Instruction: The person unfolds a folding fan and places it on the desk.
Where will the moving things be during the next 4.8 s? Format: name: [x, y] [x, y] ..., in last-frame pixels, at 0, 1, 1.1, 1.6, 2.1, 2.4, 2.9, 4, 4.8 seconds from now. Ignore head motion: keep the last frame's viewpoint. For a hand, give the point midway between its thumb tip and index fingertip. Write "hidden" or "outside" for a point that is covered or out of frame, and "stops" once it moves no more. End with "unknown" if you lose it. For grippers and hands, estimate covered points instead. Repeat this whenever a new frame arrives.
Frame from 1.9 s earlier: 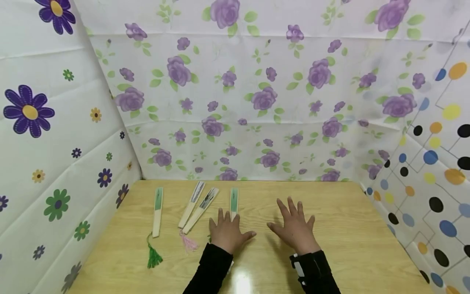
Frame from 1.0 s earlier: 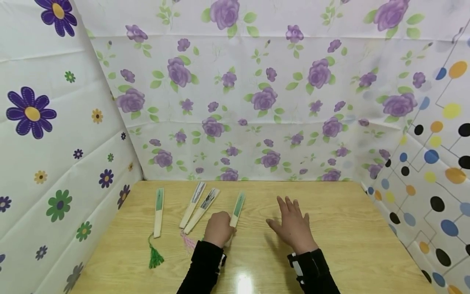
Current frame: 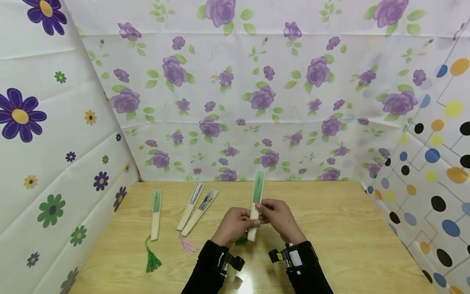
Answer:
green folding fan with green tassel: [256, 206] [255, 196] [255, 197] [257, 195] [254, 192] [254, 192] [253, 189] [252, 186] [252, 184]
left hand: [256, 221] [254, 214] [253, 215] [253, 213] [250, 211] [250, 212] [248, 209] [247, 207] [245, 204]

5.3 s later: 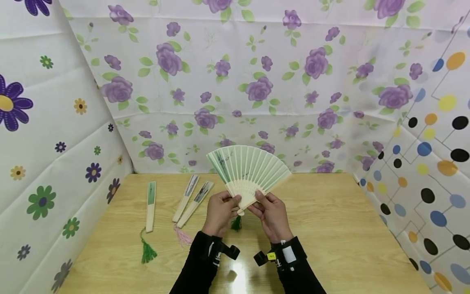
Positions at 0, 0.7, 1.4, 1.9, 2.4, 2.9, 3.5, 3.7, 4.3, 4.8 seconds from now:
green folding fan with green tassel: [245, 174] [245, 172] [245, 170] [245, 168] [245, 166] [245, 165] [244, 165] [246, 164] [246, 164] [251, 164]
right hand: [252, 190] [252, 189] [254, 188] [256, 188] [257, 187] [258, 187] [259, 187] [261, 187] [263, 187] [268, 186]

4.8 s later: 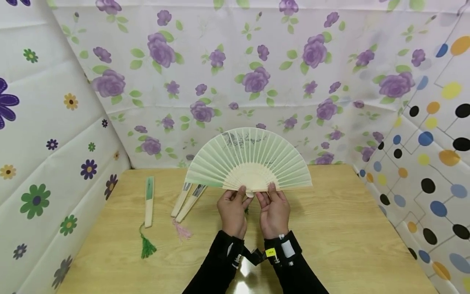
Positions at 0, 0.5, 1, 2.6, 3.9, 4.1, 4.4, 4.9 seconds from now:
green folding fan with green tassel: [249, 158] [301, 169] [326, 186] [331, 189] stops
white folding fan with blossoms and birds: [192, 200] [192, 200] [192, 200] [192, 200] [213, 207] [218, 210] [229, 192] [253, 192]
left hand: [243, 183] [285, 186] [307, 191] [288, 182] [208, 207] [211, 214] [226, 202] [249, 206]
right hand: [267, 180] [310, 189] [334, 203] [328, 206] [235, 198] [234, 195] [238, 188] [248, 183]

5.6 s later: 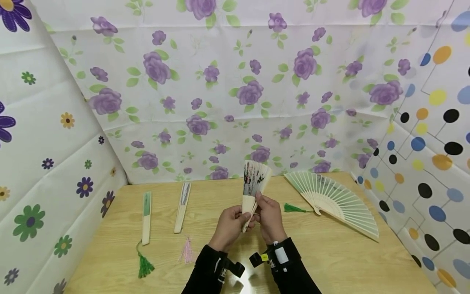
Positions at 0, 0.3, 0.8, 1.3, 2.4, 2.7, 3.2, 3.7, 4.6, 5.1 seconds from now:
white folding fan with blossoms and birds: [252, 193] [251, 192] [249, 191] [247, 190] [245, 187] [246, 187] [247, 185] [246, 185] [244, 183] [244, 181]
left hand: [249, 211] [248, 211] [247, 209] [245, 210] [242, 207] [243, 208] [242, 206] [242, 205] [240, 204] [238, 202]

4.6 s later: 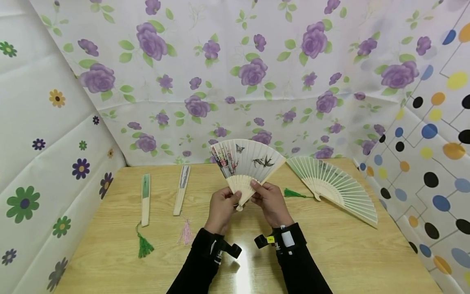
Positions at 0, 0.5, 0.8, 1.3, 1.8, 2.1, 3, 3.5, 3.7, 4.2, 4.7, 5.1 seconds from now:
white folding fan with blossoms and birds: [245, 169] [244, 167] [243, 167] [240, 165] [241, 163] [237, 162] [236, 160] [238, 160] [238, 160] [236, 158] stops
left hand: [240, 190] [237, 188] [237, 187] [234, 185] [232, 184] [229, 182] [231, 183] [233, 184] [233, 184] [230, 183] stops

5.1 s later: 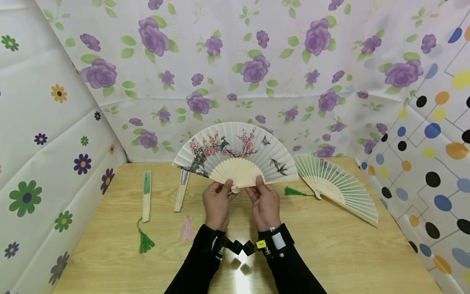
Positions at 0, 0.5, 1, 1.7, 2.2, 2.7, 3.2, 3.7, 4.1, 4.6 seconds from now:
white folding fan with blossoms and birds: [236, 153] [237, 152] [259, 167] [289, 201] [289, 201] [288, 202] [287, 209] stops
white folding fan with pink tassel: [182, 187] [182, 187] [182, 187] [182, 187] [182, 187] [182, 187] [182, 187] [182, 188] [194, 194] [198, 196]
left hand: [230, 178] [230, 177] [243, 186] [268, 209] [268, 208] [263, 209] [239, 197] [181, 194] [188, 202] [197, 202]
right hand: [253, 175] [256, 175] [273, 191] [311, 224] [310, 223] [312, 234] [295, 226] [227, 206] [227, 199] [228, 198]

